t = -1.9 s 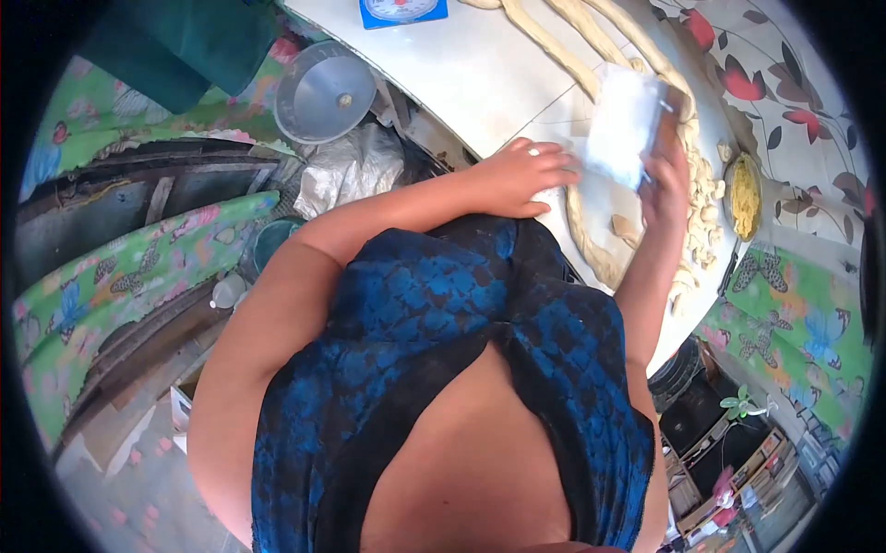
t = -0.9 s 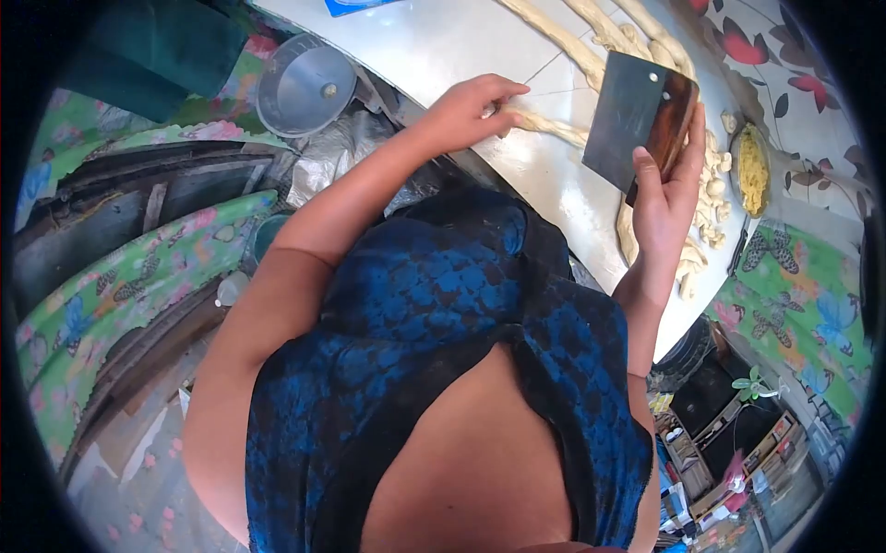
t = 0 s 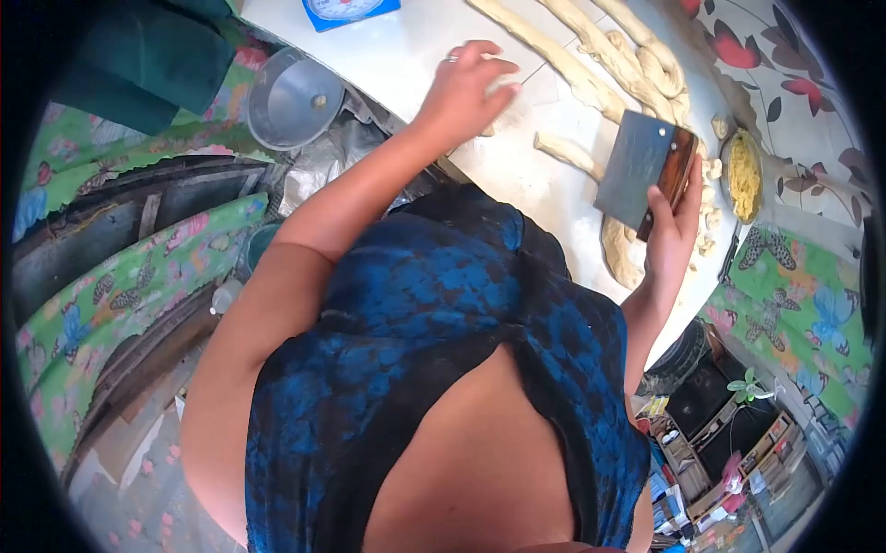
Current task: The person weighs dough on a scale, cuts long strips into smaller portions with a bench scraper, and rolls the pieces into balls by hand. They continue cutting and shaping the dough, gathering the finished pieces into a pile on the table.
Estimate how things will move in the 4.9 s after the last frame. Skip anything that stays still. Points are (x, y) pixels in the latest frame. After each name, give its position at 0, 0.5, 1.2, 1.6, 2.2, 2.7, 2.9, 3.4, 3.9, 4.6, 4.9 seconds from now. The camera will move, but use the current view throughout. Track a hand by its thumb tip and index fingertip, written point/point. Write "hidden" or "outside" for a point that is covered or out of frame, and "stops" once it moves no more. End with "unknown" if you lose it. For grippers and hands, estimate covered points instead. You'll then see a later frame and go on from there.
metal bench scraper with wooden handle: (645, 173) (638, 183) (627, 131) (649, 194) (648, 179) (660, 251) (634, 246) (611, 242) (661, 272) (623, 196) (671, 271)
long dough strip: (592, 169) (589, 172) (622, 225) (617, 253) (627, 252) (607, 242) (597, 245) (580, 250) (608, 248) (614, 266) (622, 262)
left hand: (520, 90)/(515, 72) (551, 173)/(565, 156) (527, 145)/(521, 129) (576, 192)/(585, 177) (541, 169)/(547, 146) (553, 234)/(564, 218) (559, 245)/(572, 216) (569, 253)/(580, 242) (586, 236)/(597, 208) (579, 260)/(588, 247) (592, 234)/(602, 208)
right hand: (656, 189)/(694, 155) (644, 201)/(692, 164) (637, 145)/(676, 100) (655, 213)/(696, 172) (654, 194)/(694, 157) (663, 269)/(705, 237) (638, 267)/(674, 227) (613, 263)/(649, 218) (665, 284)/(709, 258) (632, 220)/(655, 172) (670, 288)/(711, 258)

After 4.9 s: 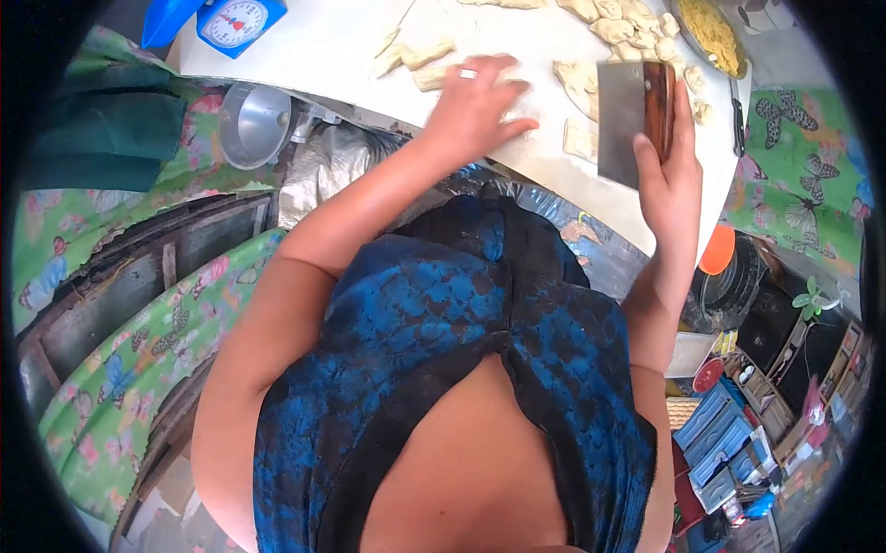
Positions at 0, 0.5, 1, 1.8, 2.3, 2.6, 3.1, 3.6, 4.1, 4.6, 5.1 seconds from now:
metal bench scraper with wooden handle: (635, 120) (622, 163) (634, 166) (646, 179) (591, 154) (551, 72) (658, 164) (632, 138) (716, 223) (668, 269) (672, 284)
long dough strip: (581, 140) hidden hidden (575, 154) (556, 154) (541, 142) (618, 150) (597, 153) hidden hidden hidden
long dough strip: (669, 147) (669, 147) (669, 147) (669, 147) (669, 147) (669, 147) (669, 147) (669, 147) (669, 147) (661, 153) (642, 155)
left hand: (530, 121)/(526, 88) (580, 168)/(589, 150) (497, 95)/(491, 70) (552, 165)/(557, 140) (554, 167)/(555, 144) (537, 152)/(534, 130) (603, 163)/(609, 134) (576, 158)/(579, 144) (629, 153)/(637, 122) (729, 162)/(713, 151) unknown
right hand: (645, 141)/(679, 85) (628, 187)/(658, 130) (645, 190)/(678, 133) (654, 200)/(694, 153) (606, 178)/(632, 114) (574, 104)/(583, 40) (667, 180)/(703, 135) (644, 165)/(662, 108) (718, 243)/(760, 232) (677, 282)/(707, 246) unknown

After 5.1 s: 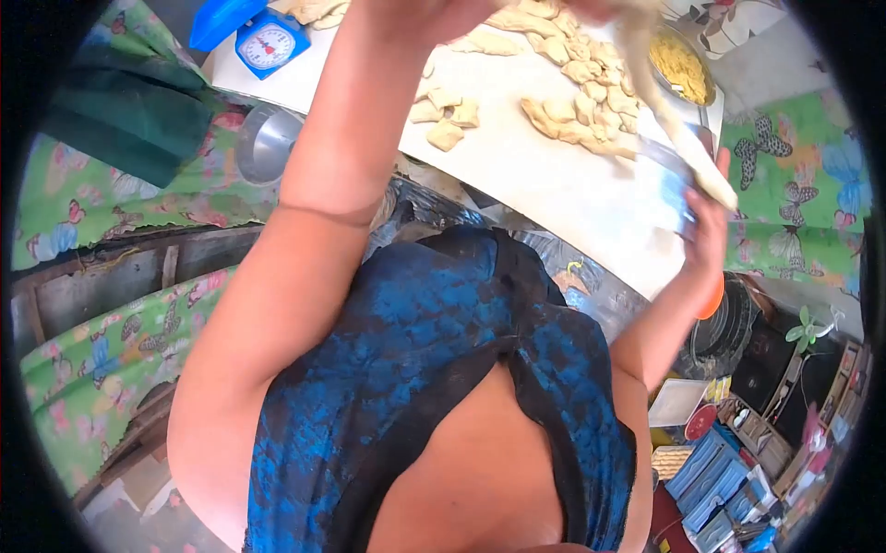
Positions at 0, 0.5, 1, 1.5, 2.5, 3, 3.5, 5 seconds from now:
metal bench scraper with wooden handle: (644, 306) (649, 321) (557, 166) (500, 107) (559, 148) (636, 218) (605, 205) (616, 189)
long dough strip: (604, 178) (585, 181) (521, 175) (608, 195) (630, 219) (592, 189) (580, 210) hidden

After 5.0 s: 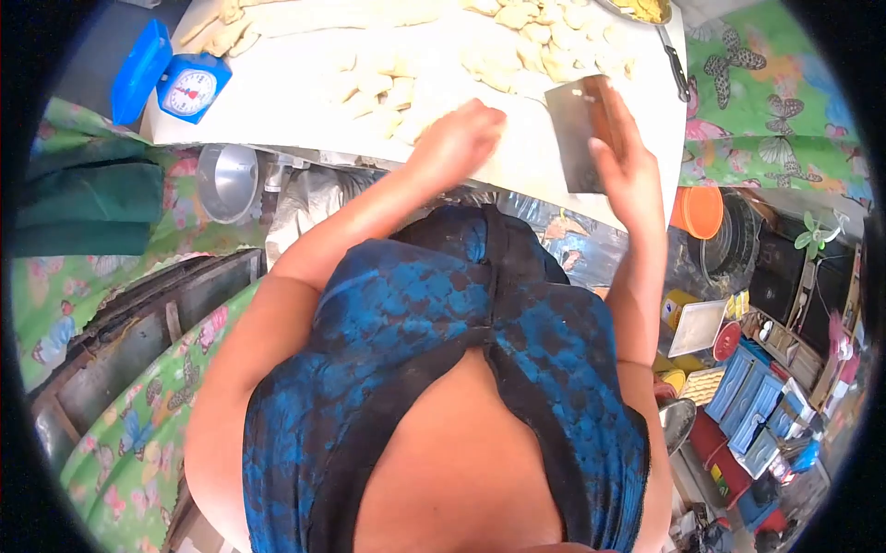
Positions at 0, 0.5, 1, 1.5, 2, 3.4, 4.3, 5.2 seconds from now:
metal bench scraper with wooden handle: (581, 131) (642, 198) (609, 200) (578, 171) (643, 174) (674, 179) (631, 187) (555, 157)
long dough strip: hidden (607, 177) (569, 187) (554, 187) (596, 173) hidden hidden hidden
long dough strip: (496, 72) (496, 72) (496, 72) (496, 72) (496, 72) (496, 72) (610, 131) (530, 165)
left hand: (502, 150)/(502, 130) (592, 185)/(605, 167) (563, 192)/(569, 173) (551, 189)/(558, 173) (501, 134)/(499, 112) (592, 182)/(591, 158) (547, 133)/(536, 118) (530, 177)/(523, 158)
right hand: (605, 145)/(620, 96) (653, 209)/(683, 171) (619, 215)/(647, 167) (586, 184)/(604, 128) (649, 185)/(679, 144) (686, 195)/(721, 167) (660, 196)/(628, 149) (572, 169)/(562, 108)

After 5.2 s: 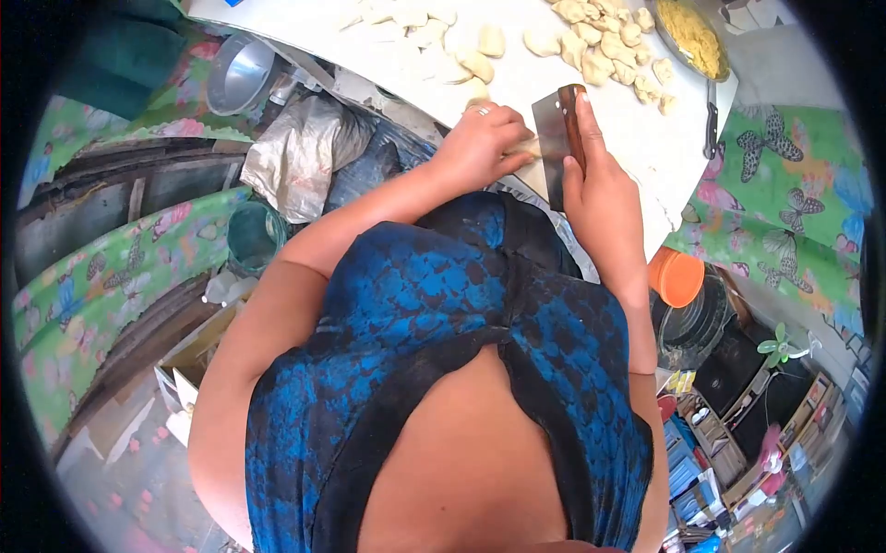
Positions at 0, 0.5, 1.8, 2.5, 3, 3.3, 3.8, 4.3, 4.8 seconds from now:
metal bench scraper with wooden handle: (559, 141) (620, 109) (683, 213) (629, 176) (649, 169) (666, 194) (659, 189) (684, 203) (730, 274)
long dough strip: (532, 148) (560, 132) (656, 185) (598, 174) (634, 179) (634, 179) (638, 184) (655, 206) (747, 213)
left hand: (527, 160)/(526, 139) (499, 80)/(496, 58) (634, 189)/(650, 171) (578, 173)/(579, 162) (573, 162)/(571, 151) (576, 96)/(573, 92) (618, 178)/(623, 156) (630, 197)/(633, 185) (699, 163)/(699, 154)
right hand: (573, 161)/(585, 96) (628, 118)/(660, 71) (695, 225)/(732, 202) (640, 191)/(674, 149) (667, 179)/(687, 155) (684, 207)/(679, 202) (677, 200)/(674, 191) (695, 220)/(690, 204) (730, 301)/(733, 275)

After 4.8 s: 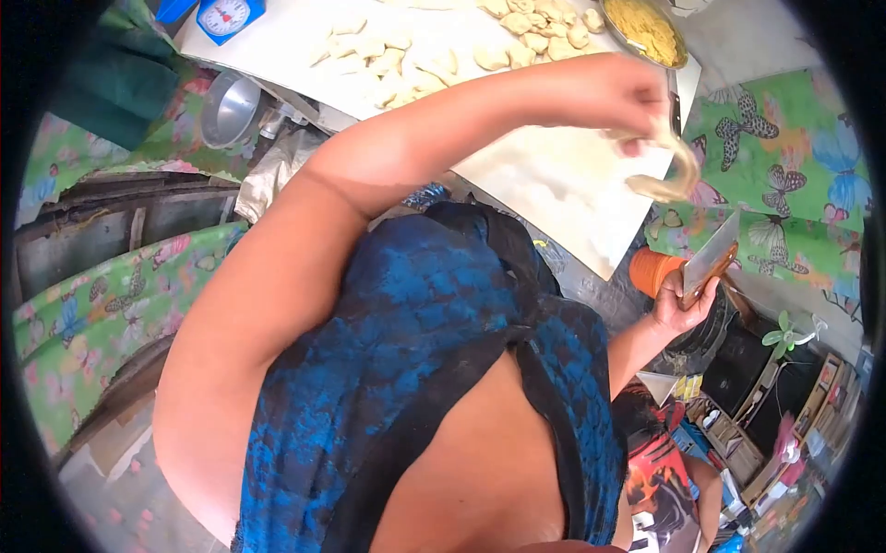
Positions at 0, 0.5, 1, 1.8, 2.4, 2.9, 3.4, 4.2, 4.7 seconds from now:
metal bench scraper with wooden handle: (710, 259) (616, 162) (575, 150) (641, 203) (630, 193) (617, 171) (596, 163) (562, 131) (562, 131)
long dough strip: (678, 163) (553, 143) (555, 157) (582, 179) (506, 75) outside (285, 14) (266, 15) (282, 10)
bunch of cut dough pieces: (390, 62) (390, 62) (390, 62) (390, 62) (390, 62) (390, 62) (390, 62) (331, 46) (301, 26)
left hand: (642, 139)/(642, 131) (512, 157)/(521, 135) (542, 171)/(552, 158) (585, 170)/(589, 156) (527, 39)/(535, 37) outside (305, 21)/(307, 8) (297, 46)/(291, 29) (313, 29)/(311, 21)
right hand: (715, 286)/(714, 259) (631, 173)/(662, 144) (583, 163)/(608, 110) (660, 214)/(685, 196) (647, 202)/(669, 184) (636, 180)/(658, 162) (625, 178)/(641, 168) (427, 135)/(490, 79) (393, 101)/(442, 29)

